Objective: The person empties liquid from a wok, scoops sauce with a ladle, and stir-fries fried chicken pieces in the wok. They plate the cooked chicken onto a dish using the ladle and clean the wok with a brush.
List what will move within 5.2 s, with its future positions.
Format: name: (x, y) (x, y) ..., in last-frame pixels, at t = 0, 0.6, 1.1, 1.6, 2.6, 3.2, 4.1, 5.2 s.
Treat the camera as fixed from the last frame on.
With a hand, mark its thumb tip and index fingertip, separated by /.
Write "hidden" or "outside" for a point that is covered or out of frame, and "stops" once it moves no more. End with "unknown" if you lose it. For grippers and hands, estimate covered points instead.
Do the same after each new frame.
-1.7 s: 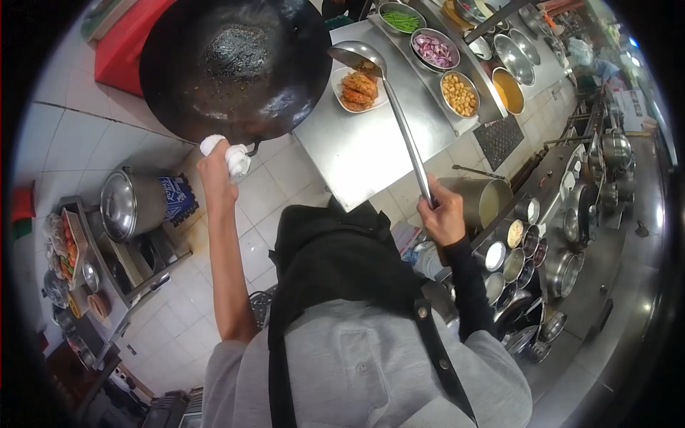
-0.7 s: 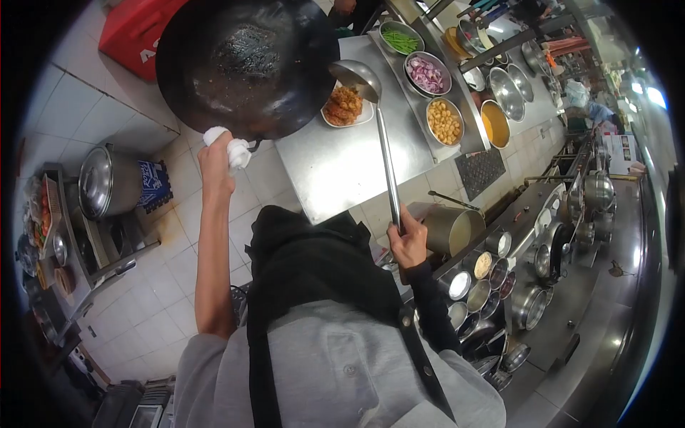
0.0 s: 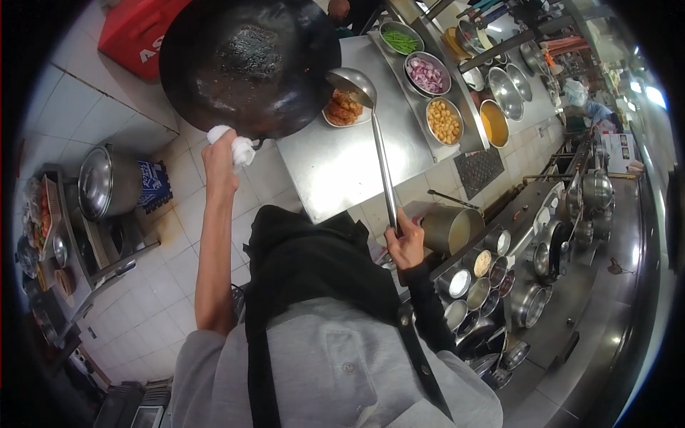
black wok: (250, 60) (301, 83) (398, 393) outside outside stops
long steel ladle: (378, 131) (343, 149) (395, 419) outside outside outside outside outside
white cloth: (234, 147) (265, 207) (301, 397) outside (288, 420) (287, 421) outside outside
left hand: (234, 135)/(237, 137) (264, 186)/(269, 191) (318, 399)/(316, 397) outside (285, 424)/(295, 418) (281, 424)/(293, 420) outside outside
right hand: (392, 228)/(394, 207) (339, 250)/(347, 258) (283, 414)/(277, 418) outside outside outside outside outside

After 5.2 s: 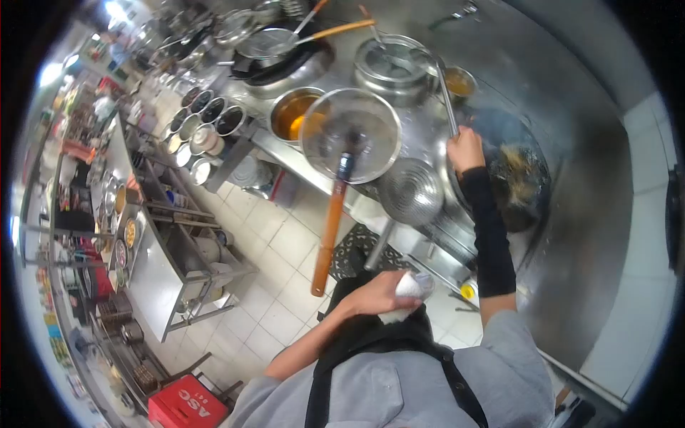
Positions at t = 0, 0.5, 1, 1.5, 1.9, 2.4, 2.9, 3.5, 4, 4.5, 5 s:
long steel ladle: (442, 86) (405, 81) (471, 133) (520, 168) (497, 192) (498, 188) (481, 183) (483, 195) (490, 190) (480, 183) (475, 194)
white cloth: (409, 291) (339, 265) (416, 257) (471, 253) (480, 250) (496, 227) (461, 209) (468, 221) (467, 211) (480, 238) (457, 260)
bamboo wok brush: (478, 287) (478, 287) (478, 287) (478, 287) (478, 287) (488, 271) (525, 218) (531, 197) (540, 182) (530, 194) (513, 168)
left hand: (415, 302)/(412, 285) (343, 261)/(344, 258) (433, 252)/(433, 255) (482, 246)/(492, 245) (488, 238)/(495, 240) (498, 209)/(514, 217) (456, 193)/(477, 203) (482, 205)/(498, 223) (480, 197)/(495, 211) (491, 228)/(484, 229) (464, 275)/(450, 258)
right hand: (454, 140)/(457, 139) (410, 87)/(399, 90) (493, 181)/(476, 175) (520, 237)/(520, 232) (494, 243)/(493, 243) (465, 291)/(477, 284) (516, 257)/(517, 247) (520, 207)/(526, 200) (519, 207)/(524, 193) (530, 202)/(532, 194) (527, 173)/(528, 165)

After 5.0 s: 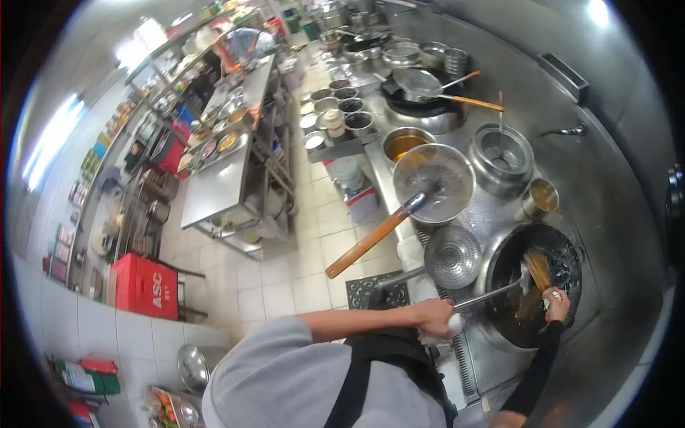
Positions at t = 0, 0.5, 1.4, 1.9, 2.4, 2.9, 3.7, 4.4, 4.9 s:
long steel ladle: (501, 290) (504, 334) (464, 385) (473, 380) stops
white cloth: (449, 324) (445, 352) (421, 398) (442, 326) (434, 290) (427, 293) stops
bamboo wok brush: (542, 277) (544, 259) (562, 294) (529, 318) (519, 281) (518, 371) (478, 367) stops
left hand: (445, 334)/(445, 316) (433, 358)/(442, 342) (425, 400)/(424, 399) (451, 331)/(448, 329) (435, 299)/(432, 286) (405, 319)/(403, 288) (373, 343)/(388, 340) (346, 328)/(351, 325) (356, 319)/(361, 316)
right hand: (553, 293)/(558, 289) (540, 269)/(544, 266) (544, 304)/(552, 304) (524, 329)/(532, 326) (519, 301)/(523, 298) (490, 367)/(498, 378) (397, 370)/(406, 368) (442, 363)/(439, 360) (441, 367)/(436, 364)

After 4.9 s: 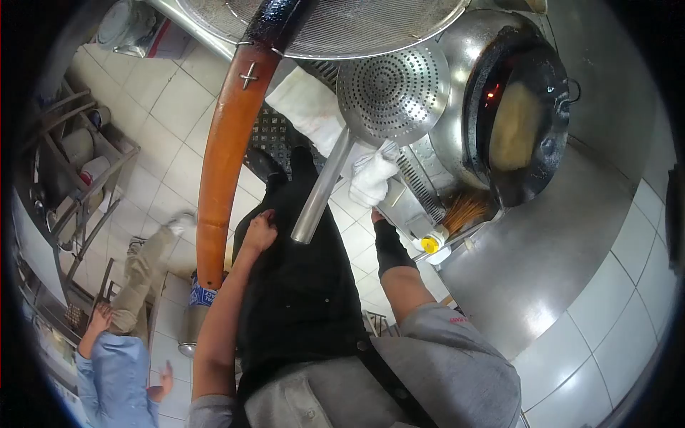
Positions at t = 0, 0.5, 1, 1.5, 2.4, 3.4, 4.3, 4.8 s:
left hand: (271, 226)/(272, 211) (269, 230)/(268, 216) (246, 233)/(244, 217) (169, 221)/(168, 205) (155, 268)/(156, 260) (124, 274)/(121, 263) unknown
right hand: (395, 200)/(386, 194) (393, 201)/(383, 196) (339, 225)/(344, 226) (298, 221)/(304, 220) (195, 148)/(208, 140) (156, 127)/(160, 128) (61, 315)/(62, 313) (51, 288)/(51, 282)

